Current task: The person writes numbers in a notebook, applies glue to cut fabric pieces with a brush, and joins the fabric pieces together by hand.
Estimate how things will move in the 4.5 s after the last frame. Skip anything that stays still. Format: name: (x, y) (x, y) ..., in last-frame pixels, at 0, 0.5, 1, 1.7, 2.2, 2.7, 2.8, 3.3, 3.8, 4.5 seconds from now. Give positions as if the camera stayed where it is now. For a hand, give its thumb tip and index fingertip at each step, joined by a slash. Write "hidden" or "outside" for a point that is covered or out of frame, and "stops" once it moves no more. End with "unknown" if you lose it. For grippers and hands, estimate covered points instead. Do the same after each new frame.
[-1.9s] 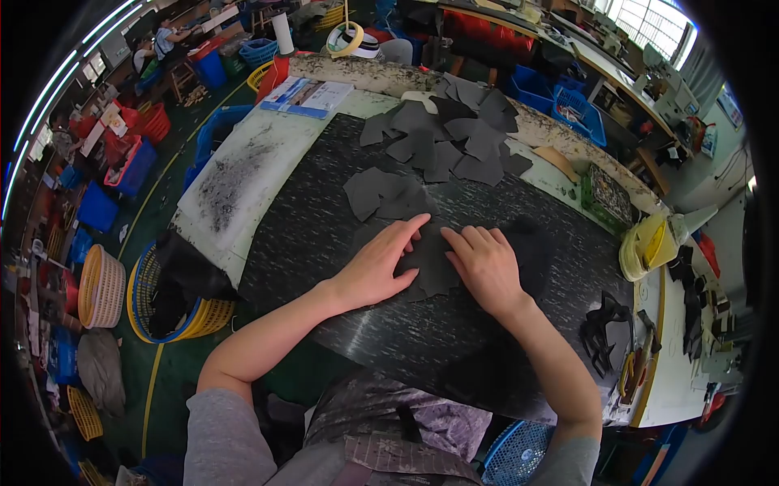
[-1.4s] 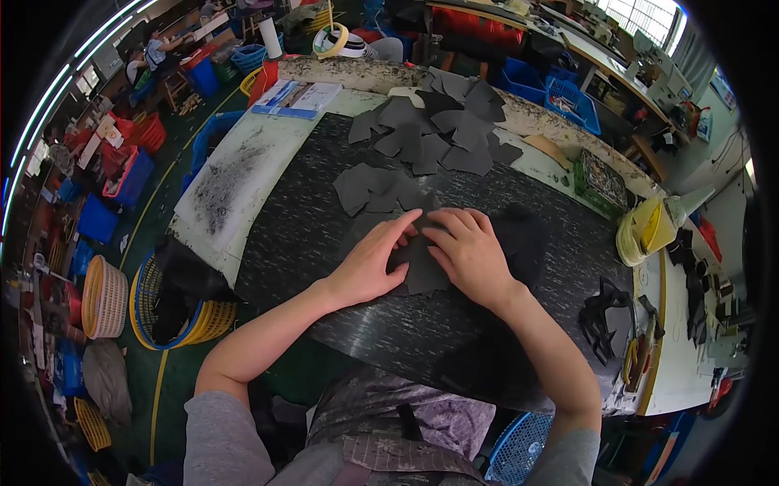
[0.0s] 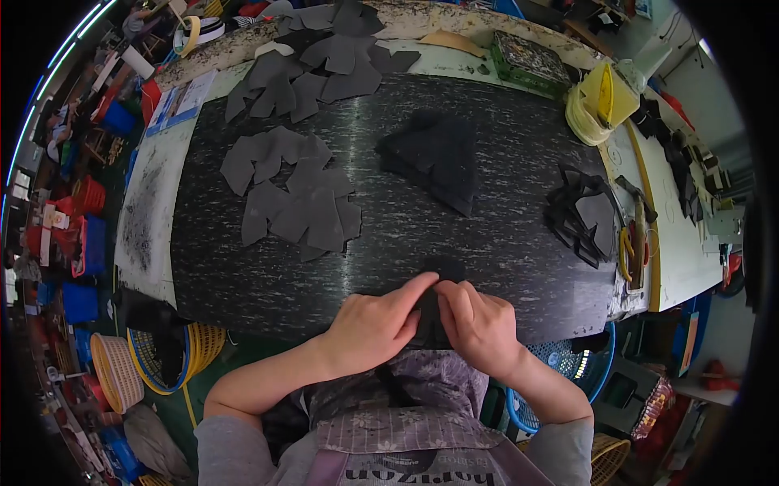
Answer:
black fabric piece: (436, 158) (433, 148) (427, 305) (433, 292) (433, 292) (444, 272) (457, 275) (586, 208) hidden hidden
gray notched fabric piece: (319, 216) (319, 216) (321, 196) (361, 216) (421, 331) (433, 311) (438, 310) (597, 207) stops
black fabric piece: hidden hidden (431, 153) (431, 153) (431, 153) (431, 153) (431, 153) (431, 153) (536, 86) (443, 263)
left hand: (416, 318)/(430, 272) (452, 254)/(455, 219) (322, 202)/(321, 172) (290, 219)/(301, 181) (401, 335)/(426, 293) (413, 311)/(425, 275) (400, 308)/(403, 288) (405, 305)/(413, 282) (454, 202)/(458, 170) (214, 231)/(208, 202)
right hand: (445, 302)/(441, 286) (450, 167)/(445, 152) (443, 343)/(442, 293) (385, 195)/(389, 188) (446, 335)/(454, 284) (453, 308)/(452, 294) (474, 286)/(488, 264) (609, 217)/(635, 177) (565, 104)/(555, 103) (322, 220)/(301, 204)

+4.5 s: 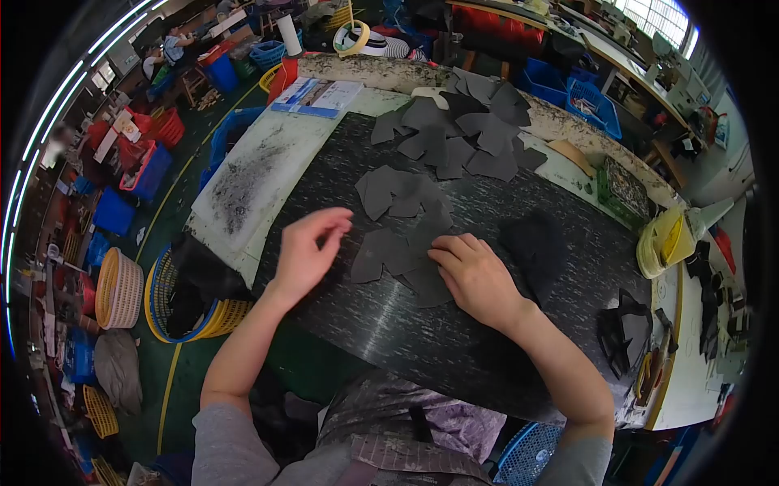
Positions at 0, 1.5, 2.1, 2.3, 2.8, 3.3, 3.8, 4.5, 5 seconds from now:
black fabric piece: (509, 358) (509, 358) (509, 358) (524, 330) (517, 335) (517, 335) hidden hidden hidden
gray notched fabric piece: (380, 254) (502, 366) (512, 349) (513, 351) (510, 354) (510, 354) hidden hidden hidden
black fabric piece: (536, 249) (536, 249) (536, 249) (536, 249) (536, 249) (531, 293) (523, 340) (516, 335) (516, 335)
gray notched fabric piece: (437, 242) (437, 242) (437, 242) (437, 242) (437, 242) (437, 242) (437, 242) (468, 198) (521, 340)
left hand: (340, 240)/(347, 211) (492, 360)/(512, 316) (495, 356)/(516, 324) (495, 362)/(519, 328) (475, 387)/(494, 374) (542, 288)/(548, 272) (532, 307)/(548, 282) (430, 298)/(437, 282) (494, 337)/(523, 300)
right hand: (446, 275)/(434, 254) (516, 383)/(511, 365) (532, 360)/(538, 351) (523, 366)/(529, 360) (547, 324)/(551, 309) (611, 274)/(610, 264) (564, 362)/(565, 347) (485, 209)/(481, 191) (525, 361)/(550, 328)

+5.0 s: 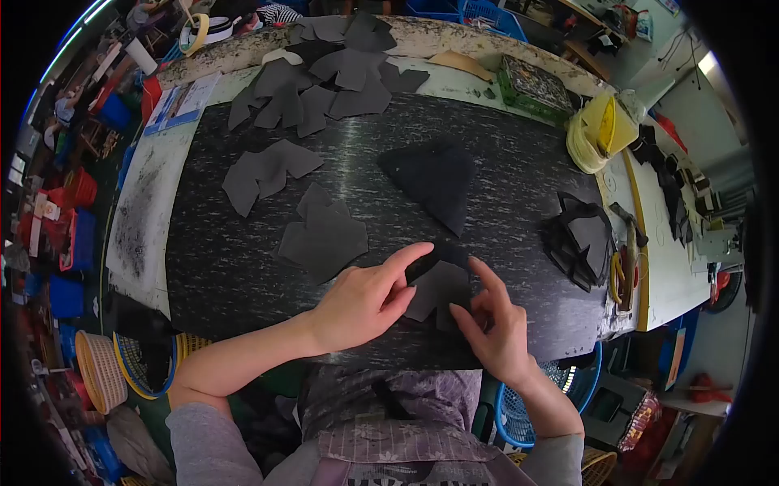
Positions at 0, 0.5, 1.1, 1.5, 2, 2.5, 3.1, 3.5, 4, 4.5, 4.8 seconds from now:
gray notched fabric piece: (438, 292) (446, 287) (609, 246) hidden hidden hidden hidden hidden hidden hidden hidden
black fabric piece: (432, 179) (432, 179) (432, 179) (588, 135) (448, 306) (448, 306) (448, 306) (448, 306) (464, 276) hidden hidden
gray notched fabric piece: hidden hidden hidden hidden hidden (400, 289) (440, 309) (459, 318) (461, 306) (447, 309) hidden
gray notched fabric piece: (329, 241) (329, 241) (329, 241) (329, 241) (325, 227) (329, 219) (333, 210) (332, 201) stops
black fabric piece: hidden hidden hidden hidden (430, 174) (430, 174) (430, 174) (430, 174) (430, 174) (436, 174) (439, 300)
left hand: (407, 295)/(426, 242) (404, 297)/(421, 280) (423, 271)/(429, 253) (448, 226)/(457, 197) (322, 259)/(332, 188) (392, 262)/(413, 239) (308, 212)/(314, 172) (428, 329)/(439, 262) (411, 320)/(433, 296) (450, 248)/(470, 222) (442, 216)/(460, 192)
right hand: (457, 310)/(475, 265) (459, 302)/(484, 273) (490, 256)/(495, 218) (601, 182)/(595, 166) (353, 232)/(355, 205) (418, 281)/(421, 269) (440, 431)/(431, 428) (466, 320)/(474, 277) (484, 290)/(482, 279) (461, 177)/(454, 173) (470, 336)/(466, 318)

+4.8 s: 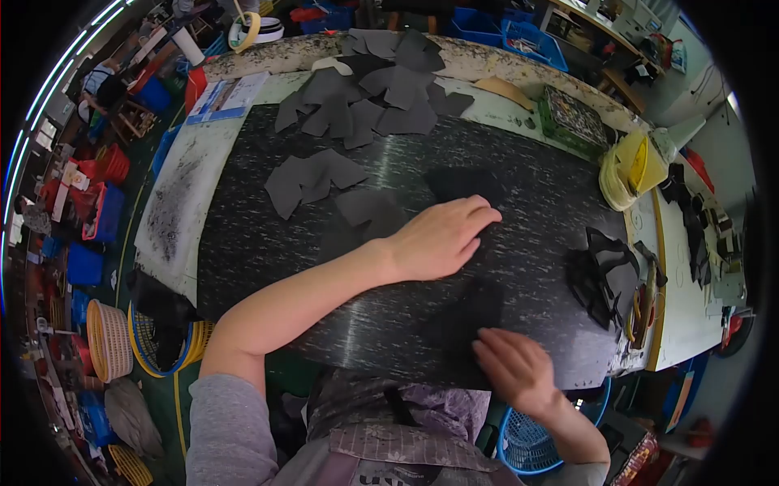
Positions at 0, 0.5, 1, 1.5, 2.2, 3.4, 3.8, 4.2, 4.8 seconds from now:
gray notched fabric piece: (370, 209) (370, 209) (372, 210) (460, 283) (477, 361) (473, 337) (474, 331) stops
black fabric piece: (465, 321) (479, 327) (483, 324) (483, 324) (483, 324) (483, 324) (486, 300) stops
gray notched fabric piece: (381, 250) (381, 250) (413, 281) (453, 319) hidden hidden hidden hidden (396, 321)
left hand: (476, 242)/(496, 221) (430, 362)/(446, 350) (423, 360)/(429, 352) (392, 266)/(399, 236) (447, 373)/(475, 314) (452, 333)/(469, 318) (448, 334)/(461, 319) (450, 341)/(473, 331) (443, 343)/(466, 328)
right hand: (488, 358)/(488, 341) (480, 363)/(491, 361) (387, 217)/(386, 186) (478, 297)/(486, 273) (486, 374)/(480, 337) (490, 325)/(504, 293) (488, 317)/(497, 293) (501, 325)/(498, 305) (530, 315)/(535, 300)

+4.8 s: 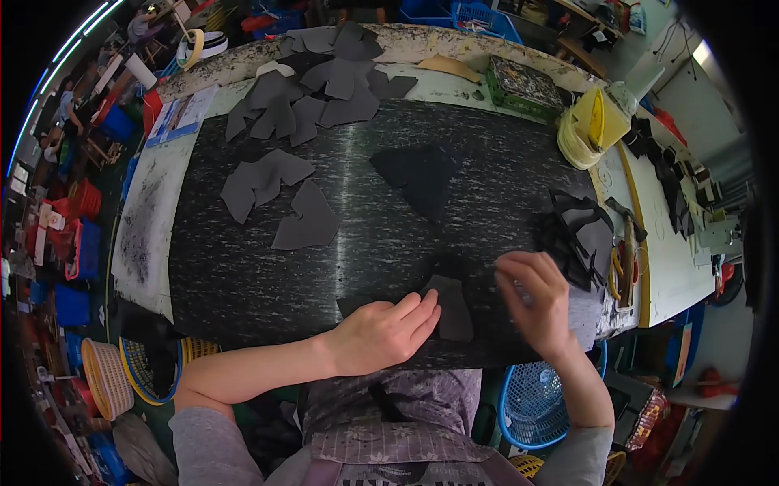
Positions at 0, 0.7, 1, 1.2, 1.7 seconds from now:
black fabric piece: (417, 175) (410, 173) (501, 167) (427, 298) (442, 277)
gray notched fabric piece: (358, 309) hidden hidden hidden (450, 316)
left hand: (409, 325)/(431, 306) (406, 276)/(410, 257) (433, 205)/(433, 192) (411, 146)/(413, 136) (418, 315)/(433, 287)
right hand: (498, 285)/(499, 268) (422, 203)/(419, 188) (530, 210)/(536, 186) (453, 361)/(461, 315) (468, 311)/(475, 278)

